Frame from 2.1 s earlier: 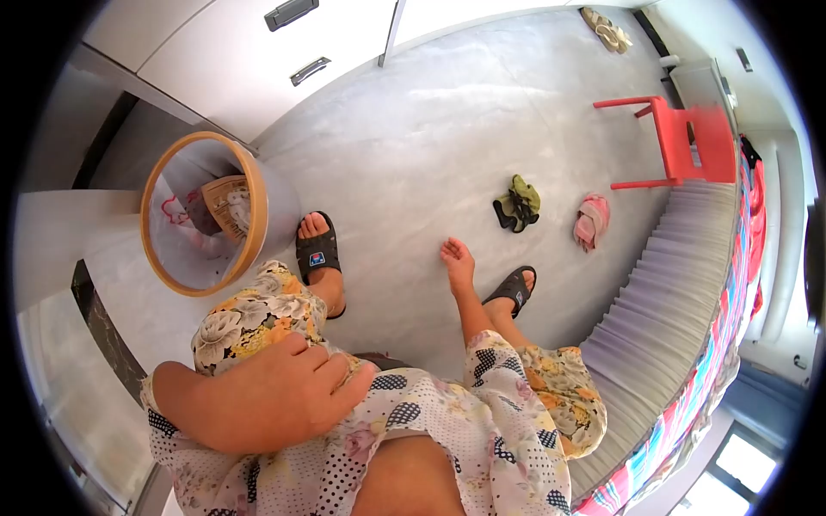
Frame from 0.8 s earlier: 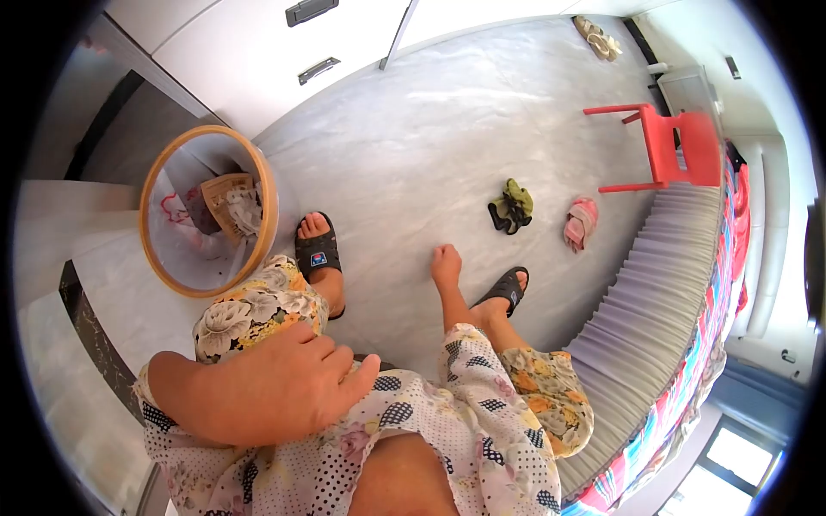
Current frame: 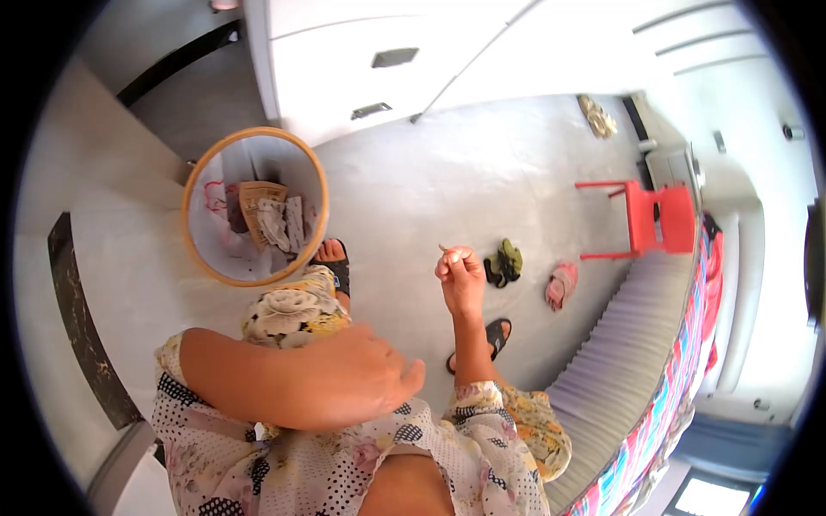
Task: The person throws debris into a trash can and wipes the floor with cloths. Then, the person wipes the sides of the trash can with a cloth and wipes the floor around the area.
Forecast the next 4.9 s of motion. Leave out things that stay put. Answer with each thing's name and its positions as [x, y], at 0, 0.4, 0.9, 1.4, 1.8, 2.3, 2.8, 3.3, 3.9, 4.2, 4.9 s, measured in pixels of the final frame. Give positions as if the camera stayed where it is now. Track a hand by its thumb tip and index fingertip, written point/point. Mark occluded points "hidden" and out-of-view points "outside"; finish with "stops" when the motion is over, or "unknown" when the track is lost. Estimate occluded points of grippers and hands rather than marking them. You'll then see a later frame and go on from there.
green cloth with black trim: [505, 263] [505, 263] [505, 263] [505, 263] [505, 263] [502, 263] [495, 289] [449, 278] [503, 247] [423, 246] [407, 177]
small scrap of debris: [445, 249] [298, 227] [283, 188] hidden hidden hidden hidden hidden hidden hidden hidden
left hand: [372, 390]/[396, 369] [384, 411]/[394, 391] [388, 414]/[392, 400] [373, 412]/[406, 387] [389, 390]/[427, 356] [437, 364]/[442, 348] [436, 373]/[448, 349] [475, 361]/[472, 347] [421, 360]/[444, 326] [427, 353]/[449, 317] [399, 323]/[420, 302]
right hand: [452, 252]/[450, 256] [298, 235]/[314, 239] [282, 206]/[286, 205] [304, 228]/[296, 211] [476, 254]/[479, 250] [489, 260]/[502, 249] [495, 295]/[507, 282] [452, 291]/[462, 271] [490, 242]/[512, 233] [422, 253]/[417, 233] [383, 176]/[392, 156]

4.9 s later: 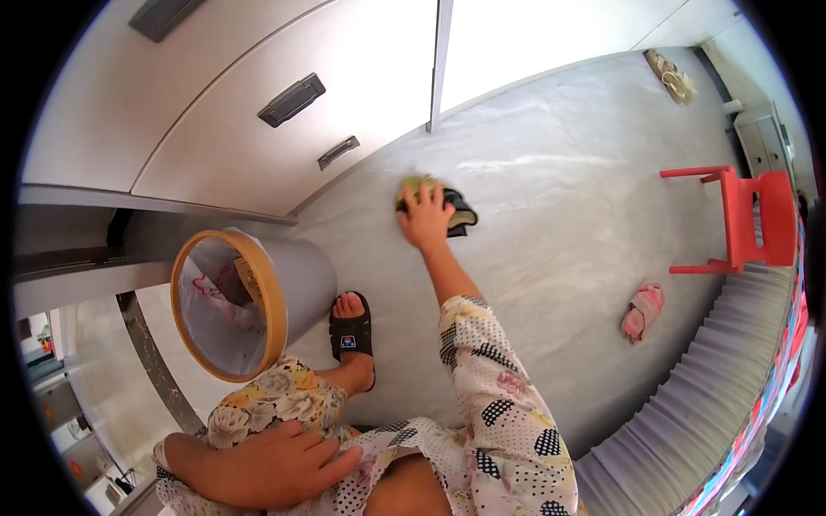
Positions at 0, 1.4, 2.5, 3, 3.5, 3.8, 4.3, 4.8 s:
green cloth with black trim: [435, 206] [457, 337] [457, 337] [457, 337] [457, 337] [457, 337] [450, 338] [412, 301]
pink cloth: [643, 311] hidden [436, 405] [522, 440] [531, 443] [543, 447] [563, 306] [471, 340]

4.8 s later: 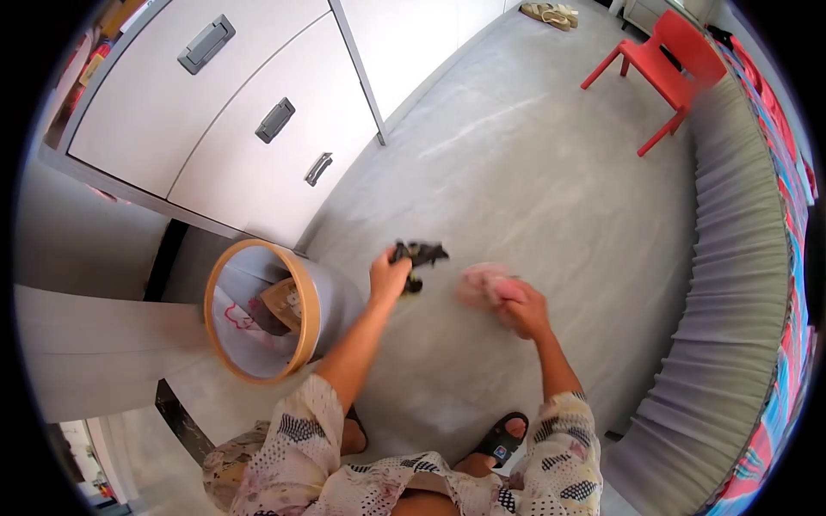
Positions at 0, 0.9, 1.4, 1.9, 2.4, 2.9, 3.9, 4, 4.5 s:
green cloth with black trim: [416, 261] [462, 323] [416, 320] [418, 342] [357, 356] [418, 337] [443, 366] stops
pink cloth: [490, 289] [535, 315] [534, 348] [554, 349] [509, 372] [532, 381] [548, 385] stops
left hand: [405, 258]/[401, 251] [453, 340]/[473, 323] [400, 330]/[406, 311] [411, 361]/[418, 339] [358, 371]/[356, 353] [409, 347]/[409, 327] [431, 349]/[433, 335] [437, 371]/[444, 358] [429, 363]/[431, 358]
right hand: [506, 304]/[505, 289] [525, 336]/[536, 318] [528, 367]/[538, 350] [534, 372]/[553, 355] [487, 392]/[506, 376] [523, 395]/[534, 382] [526, 397]/[547, 388] stops

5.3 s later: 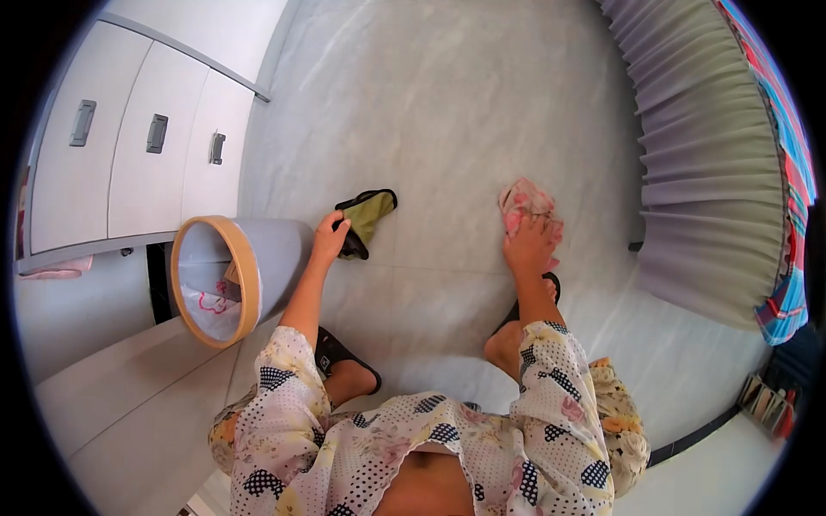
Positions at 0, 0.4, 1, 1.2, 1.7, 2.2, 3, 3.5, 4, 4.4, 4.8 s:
left hand: [344, 220]/[341, 216] [371, 227]/[368, 212] [353, 228]/[355, 225] [346, 222]/[346, 219] [400, 266]/[396, 267] [407, 251]/[409, 249] [400, 263]/[400, 251] [443, 285]/[441, 259] [441, 281]/[446, 253] [400, 287]/[403, 269] [412, 287]/[410, 281]

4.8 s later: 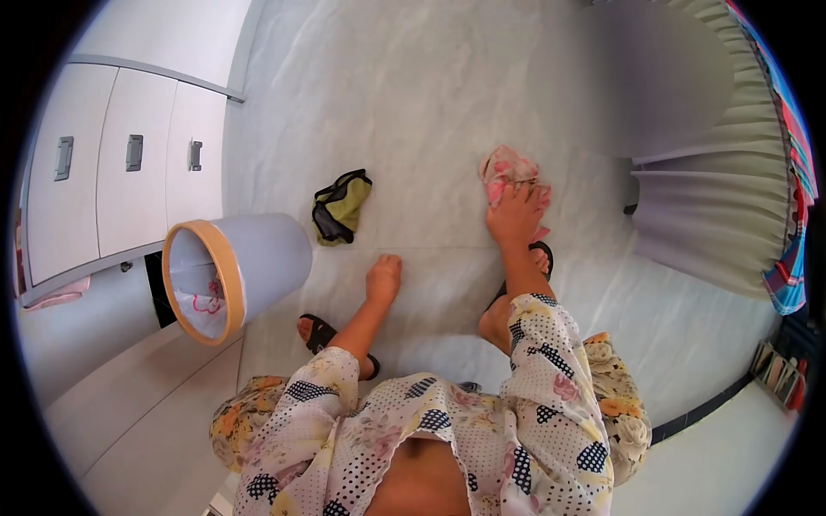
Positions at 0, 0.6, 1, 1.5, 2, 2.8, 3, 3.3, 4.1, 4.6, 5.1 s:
pink cloth: [512, 179] [514, 182] [498, 202] [468, 241] [466, 246] stops
left hand: [399, 268]/[396, 262] [366, 253]/[358, 255] [184, 306]/[175, 304] [147, 301]/[154, 306] [161, 297]/[170, 282] [159, 300]/[157, 287] [163, 303]/[155, 285] [165, 305]/[155, 289] [161, 298]/[158, 287] [166, 302]/[165, 294] [171, 307]/[172, 303]
right hand: [496, 206]/[513, 186] [499, 202]/[512, 182] [481, 220]/[496, 186] [457, 271]/[472, 242] [455, 277]/[470, 247] stops

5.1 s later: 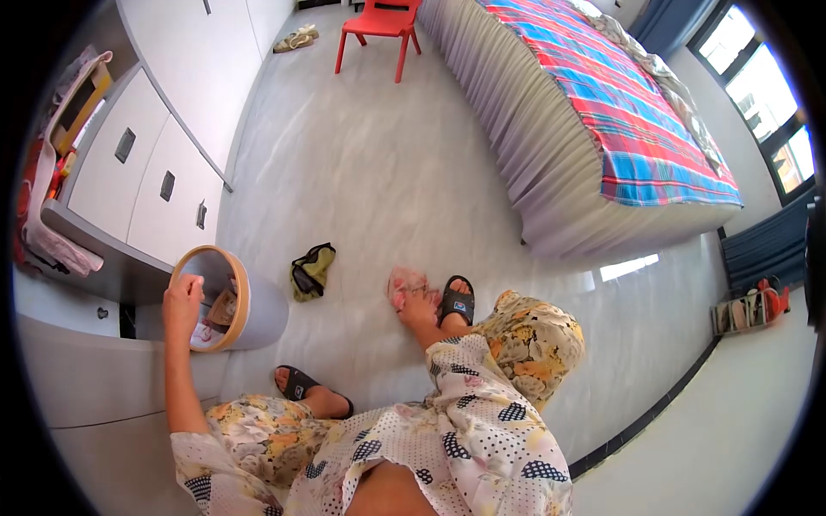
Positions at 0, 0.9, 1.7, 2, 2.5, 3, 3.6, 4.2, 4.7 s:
green cloth with black trim: [311, 271] [311, 271] [330, 258] [349, 267] [371, 229] [333, 271] [326, 301] [343, 295] [336, 334]
pink cloth: [410, 290] [464, 245] stops
left hand: [198, 282]/[197, 282] [263, 304]/[265, 286] [336, 276]/[335, 254] [336, 271]/[344, 255] [386, 246]/[387, 231] [329, 283]/[335, 272] [322, 314]/[326, 300] [331, 302]/[336, 289] [337, 339]/[329, 326]
right hand: [401, 312]/[408, 292] [456, 241]/[460, 235] [455, 260]/[469, 241] stops

